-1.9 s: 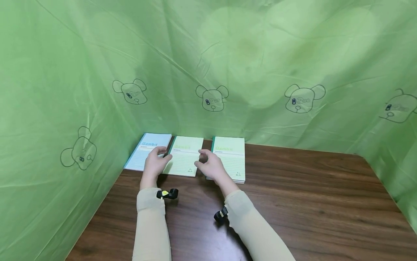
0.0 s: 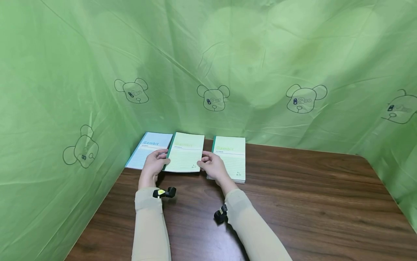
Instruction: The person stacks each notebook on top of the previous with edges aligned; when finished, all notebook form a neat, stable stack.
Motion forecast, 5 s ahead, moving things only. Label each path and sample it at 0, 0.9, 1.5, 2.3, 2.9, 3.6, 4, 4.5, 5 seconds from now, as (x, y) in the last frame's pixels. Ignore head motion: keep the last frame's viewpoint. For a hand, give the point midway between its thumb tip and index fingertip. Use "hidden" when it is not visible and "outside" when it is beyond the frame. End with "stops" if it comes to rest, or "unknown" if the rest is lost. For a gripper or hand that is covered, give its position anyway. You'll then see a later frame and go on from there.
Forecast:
light green notebook: (185, 152) (200, 147) (218, 149) (227, 153) (229, 156) stops
left hand: (167, 155) (182, 150) (199, 152) (210, 156) (211, 160) (211, 160) (211, 160) (211, 160) (205, 154)
right hand: (198, 158) (215, 153) (233, 156) (243, 159) (244, 164) (243, 165) (243, 165) (244, 165) (238, 161)

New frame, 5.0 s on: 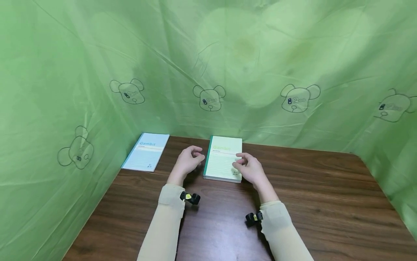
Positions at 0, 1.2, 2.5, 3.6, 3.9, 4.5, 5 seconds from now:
light blue notebook: (147, 152) (147, 152) (168, 157) (167, 159) (166, 160) (170, 152) (187, 147)
left hand: (201, 154) (131, 140) (152, 159) (148, 165) (148, 167) (151, 156) (168, 153)
right hand: (234, 160) (178, 155) (179, 160) (183, 165) (183, 167) (186, 159) (203, 155)

